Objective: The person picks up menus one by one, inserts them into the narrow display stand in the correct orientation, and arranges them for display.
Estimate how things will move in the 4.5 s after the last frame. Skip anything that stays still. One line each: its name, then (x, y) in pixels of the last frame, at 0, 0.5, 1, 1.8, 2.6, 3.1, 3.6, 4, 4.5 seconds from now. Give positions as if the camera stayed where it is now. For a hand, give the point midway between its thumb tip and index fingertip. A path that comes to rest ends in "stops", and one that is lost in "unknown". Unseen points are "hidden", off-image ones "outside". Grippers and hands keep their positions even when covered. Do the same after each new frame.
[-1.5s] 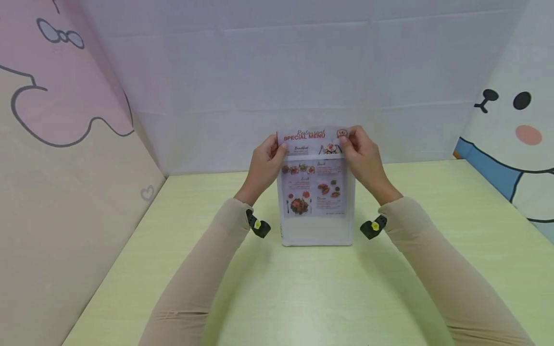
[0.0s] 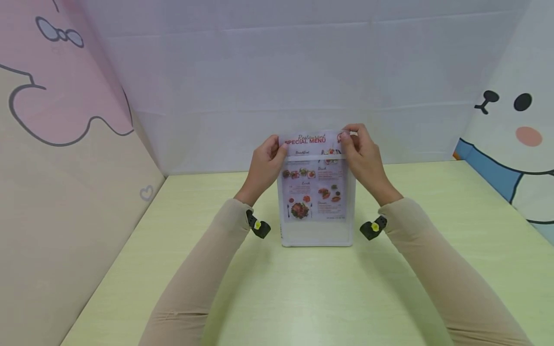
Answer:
printed special menu sheet: (315, 179) (315, 180) (315, 182) (314, 185) (315, 186) (315, 186) (316, 187) (317, 189) (317, 193)
right hand: (342, 133) (342, 135) (340, 137) (338, 139) (338, 139) (338, 139) (339, 142) (338, 146) (339, 152)

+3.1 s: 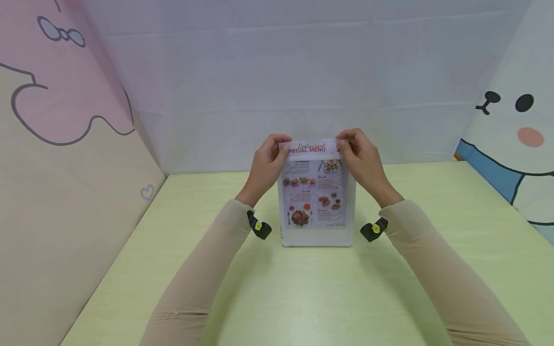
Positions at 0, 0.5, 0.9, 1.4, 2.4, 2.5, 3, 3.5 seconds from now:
printed special menu sheet: (315, 186) (316, 188) (317, 190) (317, 193) (317, 202) stops
left hand: (289, 144) (288, 145) (289, 148) (291, 152) (290, 159) stops
right hand: (338, 140) (340, 142) (339, 146) (340, 152) (336, 161) stops

